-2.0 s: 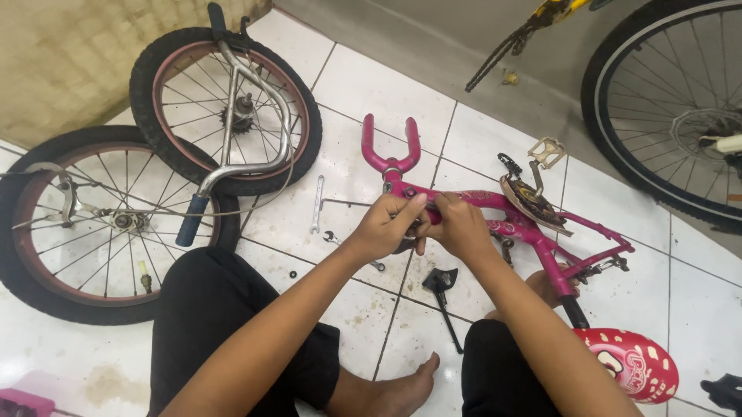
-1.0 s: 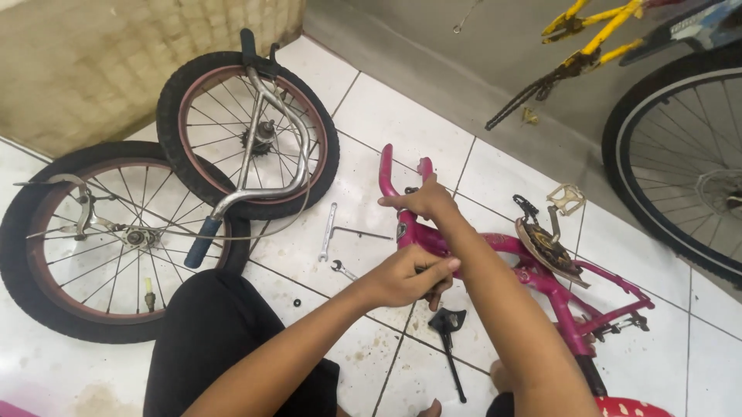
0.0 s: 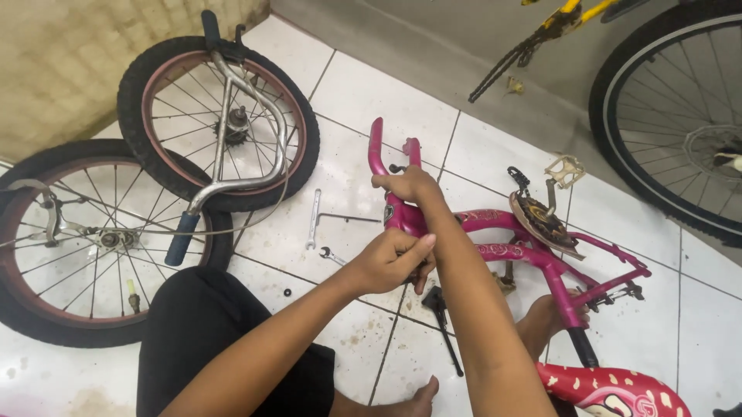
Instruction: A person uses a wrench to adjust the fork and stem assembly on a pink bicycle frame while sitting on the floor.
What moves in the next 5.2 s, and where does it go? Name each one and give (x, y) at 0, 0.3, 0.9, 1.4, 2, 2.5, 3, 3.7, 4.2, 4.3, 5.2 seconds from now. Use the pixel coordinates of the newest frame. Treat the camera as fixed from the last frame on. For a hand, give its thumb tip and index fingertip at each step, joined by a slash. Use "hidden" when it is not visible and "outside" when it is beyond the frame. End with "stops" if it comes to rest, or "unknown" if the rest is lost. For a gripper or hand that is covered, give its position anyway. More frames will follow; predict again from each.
pink bicycle frame: (501, 241) (501, 243) (497, 243) (499, 243) (499, 243) (483, 249) (495, 250) (484, 252) (486, 254) stops
dark ring wrench: (398, 169) (398, 170) (394, 166) (393, 166) (395, 166) (439, 164) (465, 278) (449, 285) (452, 285) (453, 283) (443, 303)
left hand: (435, 236)/(421, 282) (437, 239)/(421, 284) (429, 233)/(419, 280) (437, 235)/(421, 280) (433, 231)/(422, 278) (411, 214)/(433, 264) (382, 232)/(405, 220) (395, 252)/(411, 229) (437, 228)/(444, 229) (440, 220)/(437, 253) (437, 213)/(430, 249)
right hand: (366, 187)/(400, 180) (369, 191)/(400, 182) (367, 192)/(401, 179) (367, 192)/(402, 178) (370, 190)/(404, 178) (421, 163)/(435, 172) (447, 266)/(443, 272) (420, 280)/(422, 277) (421, 280)/(423, 278) (425, 279)/(426, 278) (419, 289)/(420, 302)

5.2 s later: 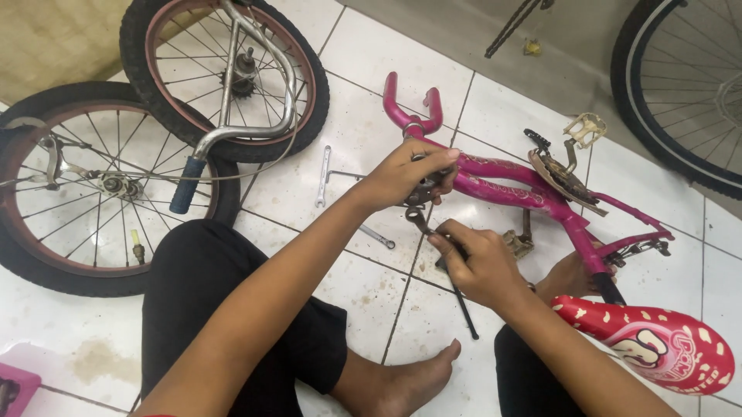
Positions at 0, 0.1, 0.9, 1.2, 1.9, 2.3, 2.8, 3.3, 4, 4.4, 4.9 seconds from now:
pink bicycle frame: (512, 188) (512, 186) (515, 183) (512, 185) (510, 186) (507, 177) (513, 182) (508, 181) (505, 175) (511, 173) (513, 172)
dark ring wrench: (458, 247) (461, 239) (457, 226) (434, 235) (473, 228) (471, 216) (461, 225) (451, 238) (481, 208) (486, 199) (483, 207)
left hand: (457, 146)/(447, 186) (457, 146)/(446, 186) (456, 144)/(444, 181) (453, 147)/(446, 180) (455, 149)/(451, 186) (437, 149)/(457, 172) (434, 142)/(449, 159) (437, 142)/(450, 157) (435, 145)/(452, 162) (438, 144)/(453, 158) (432, 141)/(444, 157)
right hand: (434, 232)/(434, 247) (439, 228)/(440, 236) (433, 220)/(434, 233) (415, 225)/(414, 248) (443, 220)/(444, 218) (440, 217)/(445, 213) (432, 218)/(435, 228) (427, 227)/(425, 241) (437, 208)/(438, 210) (442, 203)/(438, 201) (446, 209)/(436, 209)

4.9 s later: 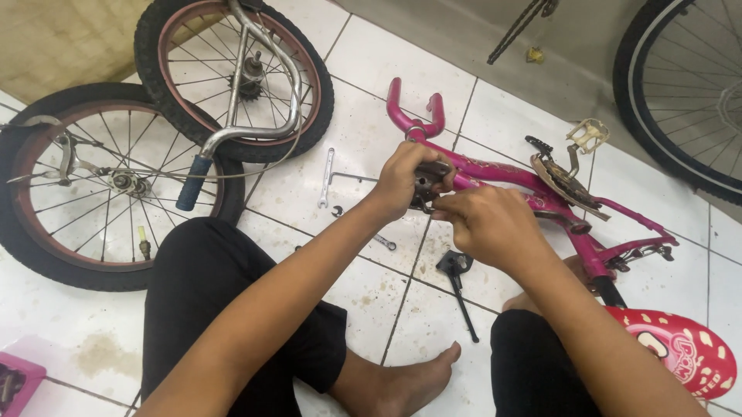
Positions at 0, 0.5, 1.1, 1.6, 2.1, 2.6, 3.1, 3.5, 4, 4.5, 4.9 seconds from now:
pink bicycle frame: (517, 180) (514, 191) (509, 190) (509, 183) (518, 185) (516, 194) (514, 193) (506, 191) (513, 184) (516, 191) (521, 196)
dark ring wrench: (487, 213) (468, 228) (474, 231) (483, 221) (487, 219) (479, 227) (476, 229) (487, 224) (476, 228) (482, 191) (478, 195)
left hand: (438, 148)/(449, 164) (436, 147)/(450, 163) (437, 152)/(451, 168) (442, 157)/(456, 171) (435, 157)/(443, 171) (442, 159)/(446, 171) (438, 158)/(450, 174) (424, 160)/(451, 166) (435, 207)/(433, 154) (447, 217)/(444, 183) (455, 201)/(446, 207)
right hand: (451, 215)/(440, 214) (437, 218)/(428, 217) (450, 231)/(448, 224) (438, 217)/(440, 220) (449, 219)/(443, 218) (447, 221)/(442, 227) (440, 229)/(439, 233) (464, 219)/(459, 230) (459, 192)/(470, 196) (455, 191)/(465, 184) (450, 207)/(470, 179)

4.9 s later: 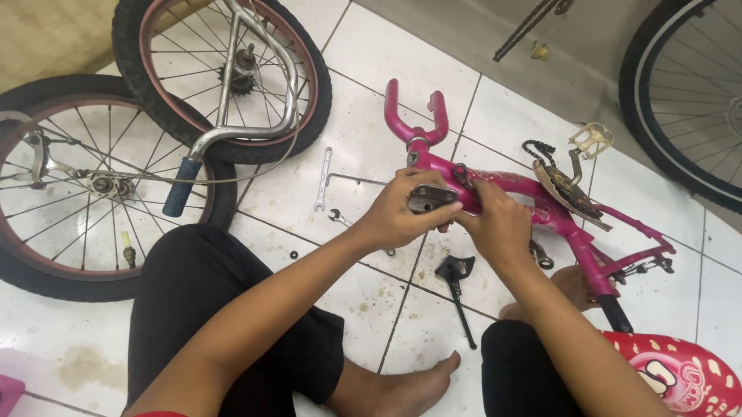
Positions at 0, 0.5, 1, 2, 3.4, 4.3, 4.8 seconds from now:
pink bicycle frame: (527, 203) (535, 220) (548, 234) (542, 228) (485, 200) (504, 210) (507, 211)
dark ring wrench: (481, 199) (483, 206) (486, 215) (481, 211) (515, 213) (461, 267) (467, 266)
left hand: (461, 210)/(452, 216) (441, 189)/(449, 210) (464, 261)/(471, 221) (457, 208)/(450, 203) (400, 181)/(435, 191) (447, 166)/(454, 226) (441, 160)/(451, 220)
right hand: (452, 211)/(473, 182) (443, 217)/(474, 194) (458, 234)/(477, 207) (452, 230)/(471, 206) (498, 202)/(488, 206) (441, 249)/(441, 264) (445, 254)/(453, 266)

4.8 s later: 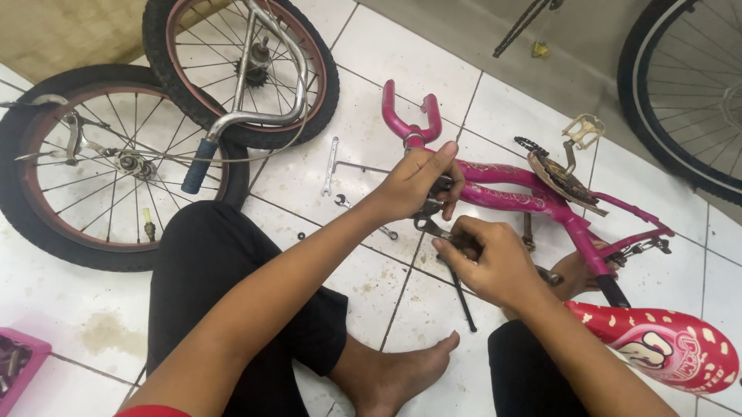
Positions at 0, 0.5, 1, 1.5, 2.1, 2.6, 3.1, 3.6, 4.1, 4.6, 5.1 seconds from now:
pink bicycle frame: (508, 191) (508, 187) (513, 192) (511, 192) (505, 193) (508, 189) (520, 187) (521, 182) (522, 184) stops
dark ring wrench: (468, 247) (483, 245) (474, 244) (485, 237) (483, 231) (483, 225) (477, 225) (492, 217) (476, 222) (473, 234) (489, 240)
left hand: (445, 141)/(453, 201) (433, 163)/(459, 176) (421, 176)/(454, 193) (440, 203)/(454, 185) (435, 170)/(457, 197) (427, 147)/(453, 191) (441, 143)/(455, 186) (454, 154)/(468, 171) (463, 133)/(459, 179) (463, 131)/(465, 176) (414, 173)/(421, 136)
right hand: (447, 235)/(455, 248) (457, 233)/(463, 249) (441, 233)/(447, 240) (447, 238)/(451, 237) (440, 234)/(441, 225) (440, 233)/(440, 225) (439, 218)/(448, 225) (439, 220)/(452, 221) (435, 215)/(452, 224) (439, 225)/(451, 233) (461, 225)/(465, 232)

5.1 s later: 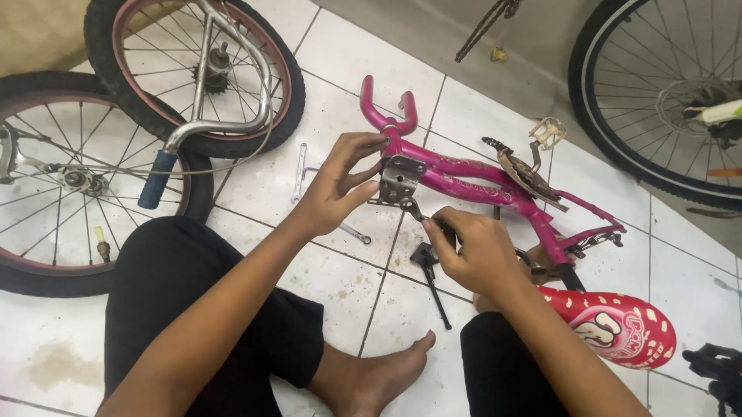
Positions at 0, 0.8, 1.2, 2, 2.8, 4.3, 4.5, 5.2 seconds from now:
dark ring wrench: (454, 237) (449, 219) (448, 218) (445, 222) (434, 248) (454, 218) (455, 216) (446, 216)
left hand: (378, 175)/(384, 138) (397, 187)/(409, 154) (418, 148)/(436, 149) (432, 139)/(431, 176) (419, 144)/(426, 174) (408, 171)/(401, 145) (427, 141)/(440, 124) (432, 136)/(429, 175)
right hand: (427, 224)/(432, 231) (416, 210)/(424, 213) (413, 211)/(424, 210) (413, 212)/(439, 235) (411, 240)/(430, 271) (426, 207)/(445, 219) (425, 207)/(448, 224) (421, 206)/(444, 241)

